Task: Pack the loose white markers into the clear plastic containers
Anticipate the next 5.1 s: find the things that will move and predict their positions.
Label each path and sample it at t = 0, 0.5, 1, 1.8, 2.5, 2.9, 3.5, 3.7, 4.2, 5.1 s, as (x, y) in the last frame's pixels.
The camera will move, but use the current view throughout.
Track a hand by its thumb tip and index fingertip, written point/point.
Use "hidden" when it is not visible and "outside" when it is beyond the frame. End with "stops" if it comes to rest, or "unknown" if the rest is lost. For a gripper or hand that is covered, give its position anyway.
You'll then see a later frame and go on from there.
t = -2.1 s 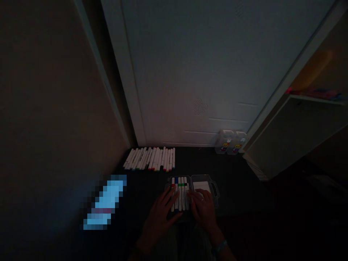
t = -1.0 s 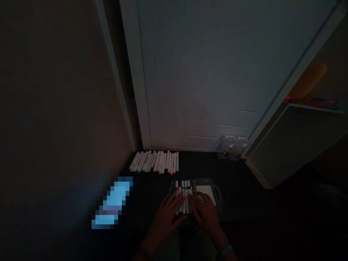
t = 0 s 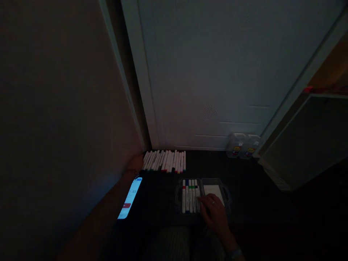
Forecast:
white marker with dark cap: (145, 159) (144, 159) (144, 156) (165, 149) (203, 196) (200, 192) (201, 191) (203, 192) (202, 193) (201, 196)
left hand: (144, 160)/(145, 159) (145, 162)/(145, 162) (145, 158)/(145, 159) (164, 153)/(164, 150) (197, 195)/(199, 196) (193, 184)/(193, 187) (191, 180)/(194, 177) (189, 190)/(190, 182) (198, 211)/(199, 194) (197, 212)/(199, 194)
right hand: (204, 205)/(198, 200) (204, 205)/(199, 200) (204, 204)/(199, 202) (204, 205)/(199, 201) (209, 200)/(208, 192) (209, 201)/(203, 194) (209, 208)/(205, 199) (212, 209)/(208, 199) (206, 208)/(202, 199) (204, 212)/(200, 201)

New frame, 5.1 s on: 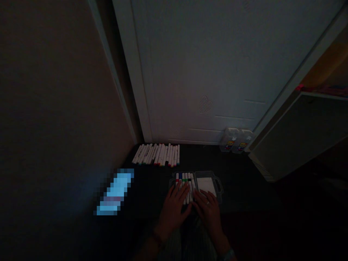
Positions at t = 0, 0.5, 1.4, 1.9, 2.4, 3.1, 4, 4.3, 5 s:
white marker with dark cap: (194, 188) (193, 187) (193, 188) (193, 188) (193, 187) (186, 190) (183, 188) stops
open clear plastic case: (196, 188) (196, 188) (196, 188) (196, 188) (196, 188) (187, 190) stops
left hand: (189, 204)/(192, 187) (190, 204)/(192, 187) (189, 204)/(192, 187) (189, 204)/(192, 187) (184, 202)/(187, 187) (172, 203)/(176, 188) (164, 187)/(167, 175) (166, 184)/(170, 175) (148, 161)/(149, 154)
right hand: (196, 203)/(193, 194) (198, 202)/(193, 191) (192, 197)/(190, 184) (193, 198)/(190, 186) (198, 199)/(194, 187) (189, 203)/(187, 189) (212, 184)/(212, 173) (211, 184)/(208, 177) (210, 185)/(208, 178)

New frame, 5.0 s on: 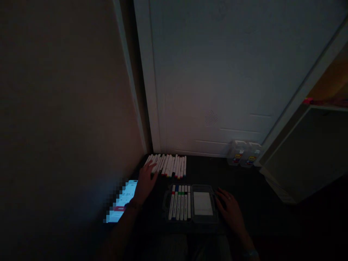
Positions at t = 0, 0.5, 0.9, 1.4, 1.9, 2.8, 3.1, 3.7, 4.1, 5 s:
white marker with pink cap: (147, 162) (145, 162) (144, 161) (164, 154) (195, 200) (195, 197) (197, 196) (208, 191) (200, 201) (195, 201)
left hand: (156, 171)/(157, 164) (146, 164)/(146, 164) (146, 165)/(146, 165) (165, 159)/(166, 156) (189, 193)/(191, 196) (186, 196)/(189, 193) (187, 196)/(190, 191) (194, 219)/(198, 206) (195, 232)/(204, 219) (189, 219)/(194, 204)
right hand: (218, 200)/(216, 192) (218, 200)/(216, 192) (218, 200)/(216, 193) (219, 199)/(218, 189) (203, 204)/(200, 196) (206, 205)/(202, 196) (207, 203)/(204, 197) (217, 195)/(214, 191) (208, 210)/(204, 202) (197, 220)/(194, 207)

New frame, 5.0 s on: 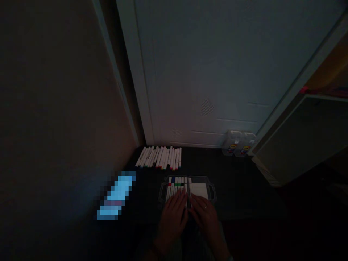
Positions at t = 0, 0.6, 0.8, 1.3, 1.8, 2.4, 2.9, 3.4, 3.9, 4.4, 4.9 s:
left hand: (184, 209)/(189, 195) (185, 209)/(190, 194) (185, 209)/(190, 195) (185, 209)/(190, 194) (185, 209)/(190, 194) (185, 209)/(190, 195) (184, 209)/(191, 195) (163, 177)/(165, 170) (140, 157)/(143, 155) (141, 160)/(142, 158) (143, 160)/(142, 160)
right hand: (192, 209)/(189, 198) (196, 209)/(191, 196) (196, 206)/(190, 192) (195, 205)/(189, 191) (195, 206)/(190, 192) (220, 185)/(218, 179) (213, 188)/(211, 183) stops

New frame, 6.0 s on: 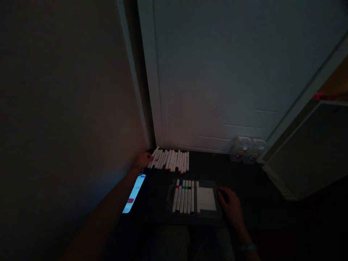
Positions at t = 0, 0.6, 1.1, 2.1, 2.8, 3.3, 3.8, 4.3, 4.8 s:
white marker: (153, 154) (182, 157) (208, 196) (214, 198) (213, 206) (216, 206) (214, 212) (222, 207) (220, 209)
left hand: (154, 157)/(153, 158) (178, 162)/(180, 163) (201, 201)/(203, 195) (201, 215)/(204, 204) (201, 216)/(205, 204) (199, 207)/(198, 193) (204, 208)/(204, 201) (203, 208)/(204, 201) (200, 205)/(203, 199)
right hand: (220, 193)/(218, 189) (221, 193)/(219, 188) (204, 203)/(200, 192) (214, 190)/(209, 185) (216, 200)/(212, 192) (223, 197)/(215, 197) (223, 197)/(215, 197) (224, 197)/(215, 196) (219, 198)/(213, 189)

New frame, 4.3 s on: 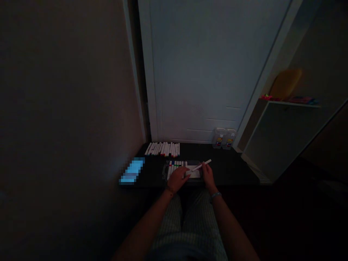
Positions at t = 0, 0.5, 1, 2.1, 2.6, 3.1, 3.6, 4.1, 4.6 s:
white marker: (200, 166) (199, 167) (194, 166) (190, 168) (190, 170) stops
right hand: (203, 164)/(198, 167) (200, 164)/(197, 163) (194, 163)/(192, 165) (189, 166)/(190, 161) (189, 167)/(189, 163) (191, 175)/(188, 169) (191, 176)/(188, 170) (191, 174)/(188, 170) (191, 172)/(189, 170)

